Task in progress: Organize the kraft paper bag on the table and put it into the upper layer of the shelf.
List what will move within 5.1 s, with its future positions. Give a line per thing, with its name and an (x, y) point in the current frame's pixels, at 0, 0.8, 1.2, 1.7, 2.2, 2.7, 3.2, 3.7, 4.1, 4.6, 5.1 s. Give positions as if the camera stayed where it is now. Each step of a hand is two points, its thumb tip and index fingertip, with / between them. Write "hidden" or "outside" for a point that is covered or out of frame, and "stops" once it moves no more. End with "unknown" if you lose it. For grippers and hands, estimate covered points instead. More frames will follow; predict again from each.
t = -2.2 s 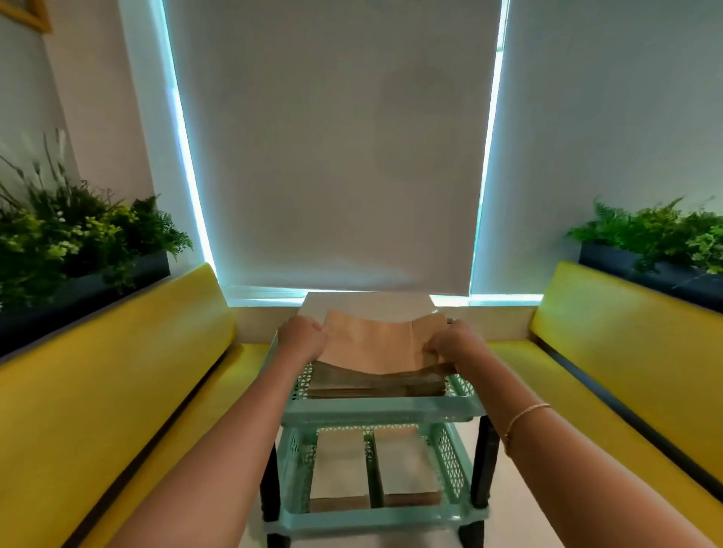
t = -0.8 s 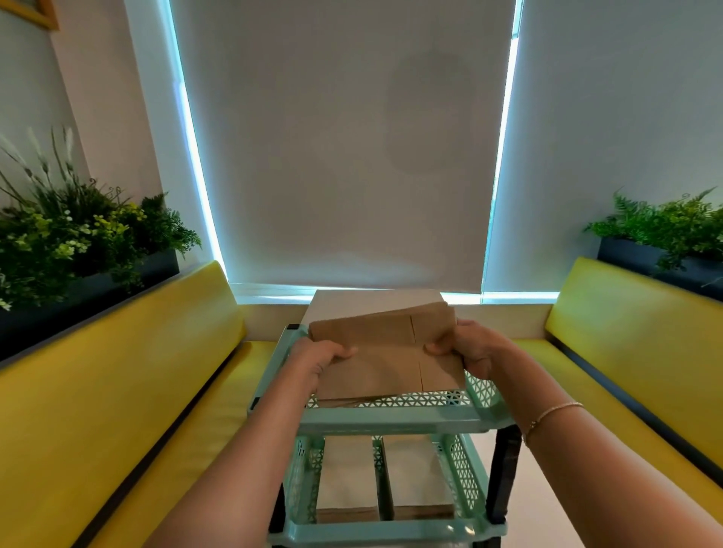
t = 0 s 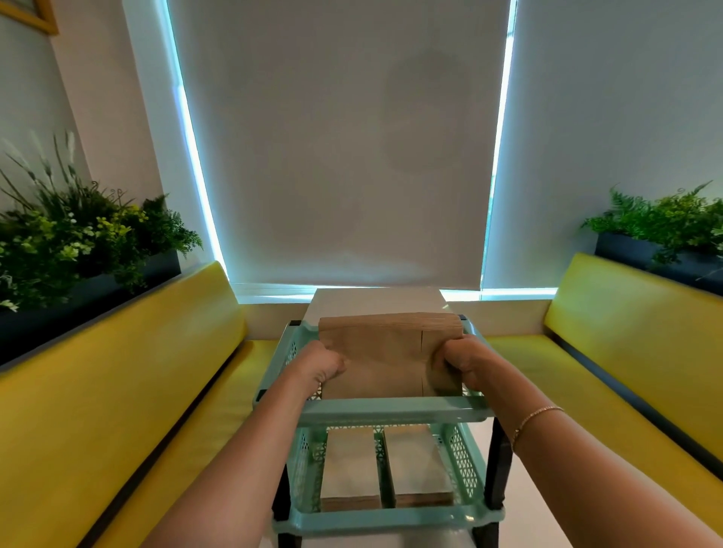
left hand: (344, 364)/(328, 348) (340, 359)/(317, 351) (406, 468)/(400, 462) outside outside outside outside outside outside outside outside
right hand: (442, 366)/(429, 351) (430, 346)/(439, 342) (445, 493)/(446, 466) outside outside outside outside outside outside outside outside

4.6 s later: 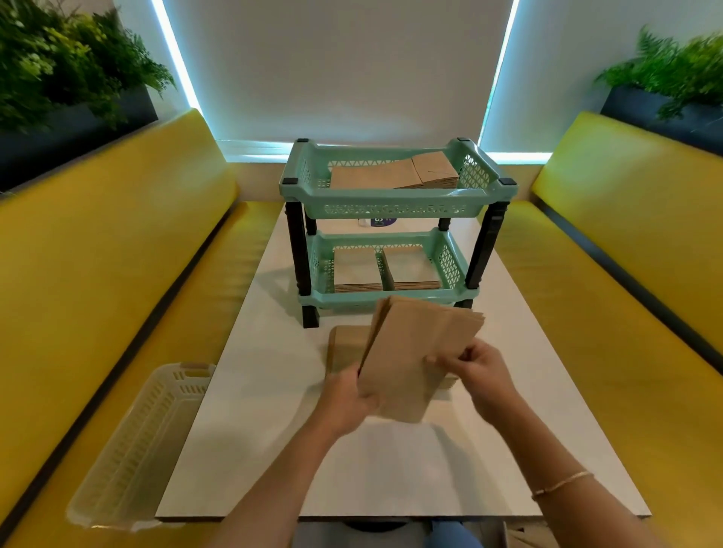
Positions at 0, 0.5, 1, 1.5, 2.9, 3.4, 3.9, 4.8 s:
bunch of kraft paper bags: (415, 356) (401, 387) (400, 380) (403, 341) (387, 172) (392, 170) stops
left hand: (384, 397)/(379, 367) (367, 393)/(357, 368) (369, 395)/(361, 367) (385, 302)/(382, 300) (344, 167)/(330, 168) (358, 168)/(340, 170) (365, 199)/(337, 166) (404, 325)/(392, 309)
right hand: (428, 362)/(433, 341) (442, 401)/(441, 382) (441, 363)/(454, 333) (373, 273)/(383, 272) (442, 151)/(442, 154) (441, 156)/(442, 158) (440, 160)/(442, 160) (448, 337)/(459, 331)

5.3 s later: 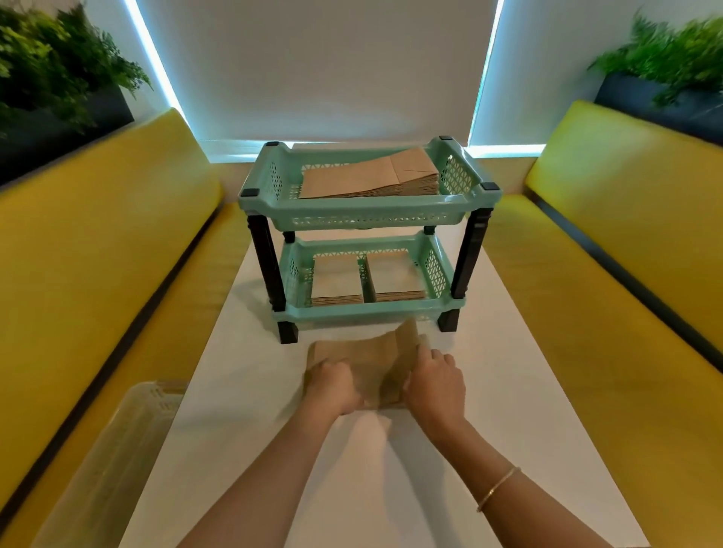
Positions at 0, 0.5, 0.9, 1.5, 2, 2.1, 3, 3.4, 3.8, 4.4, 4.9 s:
bunch of kraft paper bags: (368, 365) (362, 367) (378, 359) (392, 405) (392, 398) (392, 391) (395, 384) (383, 382) (354, 238) (364, 159) (368, 176)
left hand: (366, 396)/(346, 365) (369, 398)/(345, 363) (370, 384)/(309, 336) (358, 419)/(345, 393) (351, 423)/(343, 402) (350, 414)/(342, 391) (396, 431)/(377, 392) (394, 417)/(371, 392) (370, 256)/(342, 236) (307, 149)/(296, 150) (312, 179)/(307, 182)
right hand: (411, 369)/(414, 354) (400, 371)/(405, 336) (422, 374)/(419, 352) (435, 426)/(434, 405) (451, 415)/(449, 404) (448, 409)/(450, 399) (400, 437)/(390, 422) (408, 444)/(397, 425) (421, 280)/(421, 259) (422, 120)/(429, 125) (425, 147)/(425, 156)

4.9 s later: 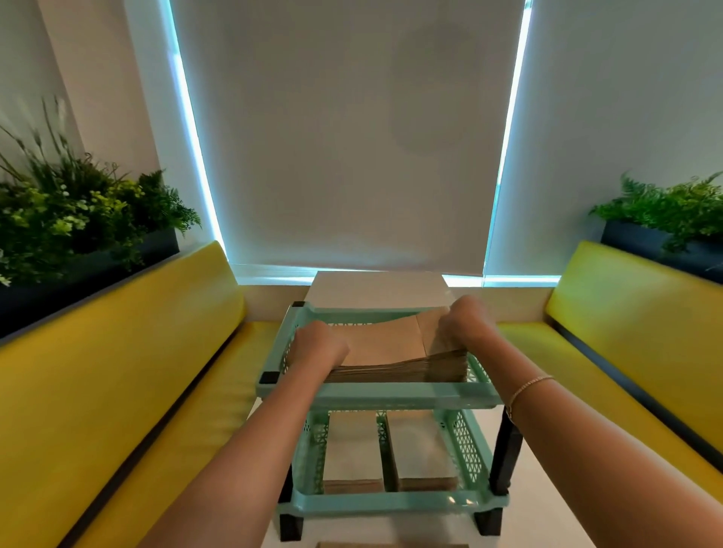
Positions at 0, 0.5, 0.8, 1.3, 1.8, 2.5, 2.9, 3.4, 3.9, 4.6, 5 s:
left hand: (334, 346)/(329, 352) (349, 350)/(326, 352) (346, 341)/(332, 347) (428, 525)/(413, 504) outside outside/(309, 540) outside outside outside outside outside
right hand: (450, 318)/(450, 327) (446, 327)/(446, 331) (445, 319)/(446, 326) (455, 504)/(456, 489) outside outside outside outside outside outside outside

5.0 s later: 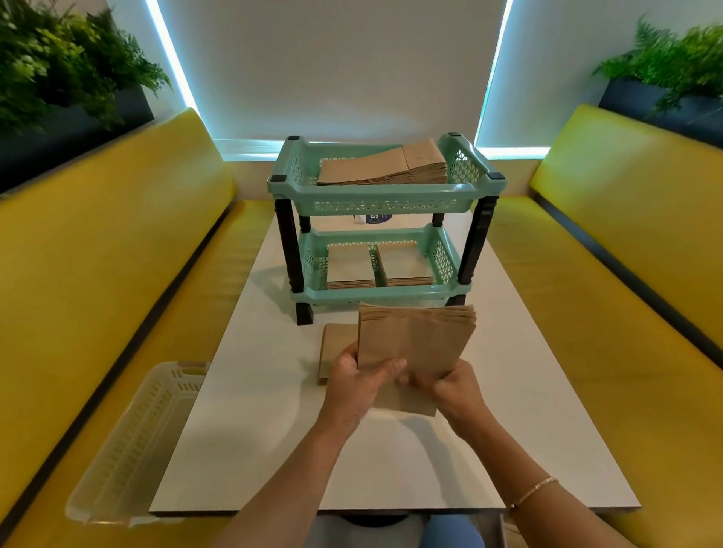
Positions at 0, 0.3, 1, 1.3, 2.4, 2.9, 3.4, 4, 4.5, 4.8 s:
bunch of kraft paper bags: (412, 354) (402, 373) (403, 260) (430, 146) (380, 162) stops
left hand: (403, 362)/(390, 339) (401, 395)/(390, 371) (367, 252)/(355, 232) (359, 136)/(350, 104) (328, 166)/(320, 169) (340, 164)/(320, 164) (417, 238)/(413, 233) (371, 368)/(355, 347) (371, 365)/(355, 343) (375, 350)/(311, 316)
right hand: (400, 377)/(406, 354) (394, 402)/(396, 389) (455, 308)/(467, 285) (497, 145)/(499, 123) (427, 130)/(431, 136) (428, 136)/(433, 141) (433, 254)/(430, 239) (427, 360)/(433, 354) (406, 350)/(408, 334) (436, 364)/(426, 352)

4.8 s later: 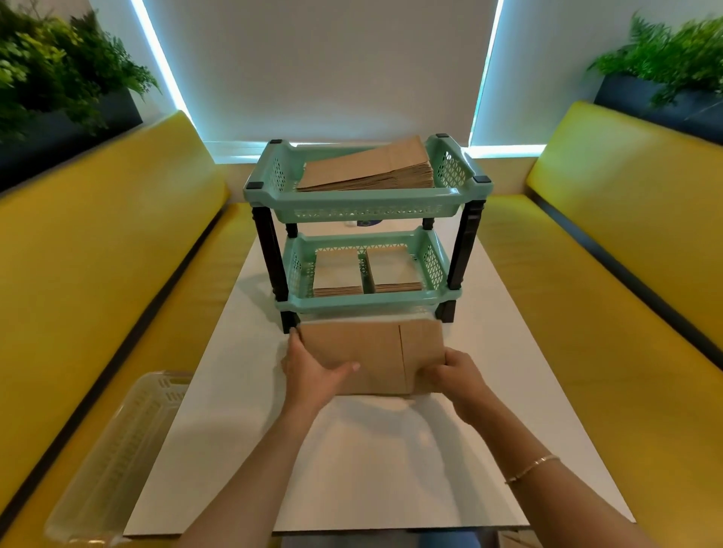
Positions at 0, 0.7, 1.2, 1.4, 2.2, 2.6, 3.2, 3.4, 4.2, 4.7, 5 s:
bunch of kraft paper bags: (372, 357) (384, 395) (394, 362) (390, 375) (373, 355) (386, 390) (381, 167) (363, 122) (364, 164) (368, 155) (360, 149)
left hand: (360, 361)/(296, 325) (353, 415)/(340, 388) (363, 354)/(358, 337) (384, 380)/(371, 359) (355, 373)/(335, 341) (349, 404)/(337, 383) (321, 171)/(296, 145) (301, 114)/(281, 89) (321, 168)/(309, 175) (326, 151)/(314, 137) (384, 185)/(383, 181)
right hand: (423, 374)/(413, 362) (424, 409)/(420, 385) (427, 403)/(428, 393) (404, 411)/(396, 397) (434, 384)/(439, 374) (425, 408)/(417, 390) (443, 174)/(453, 139) (428, 111)/(428, 95) (419, 141)/(421, 143) (410, 125)/(420, 118) (410, 208)/(410, 201)

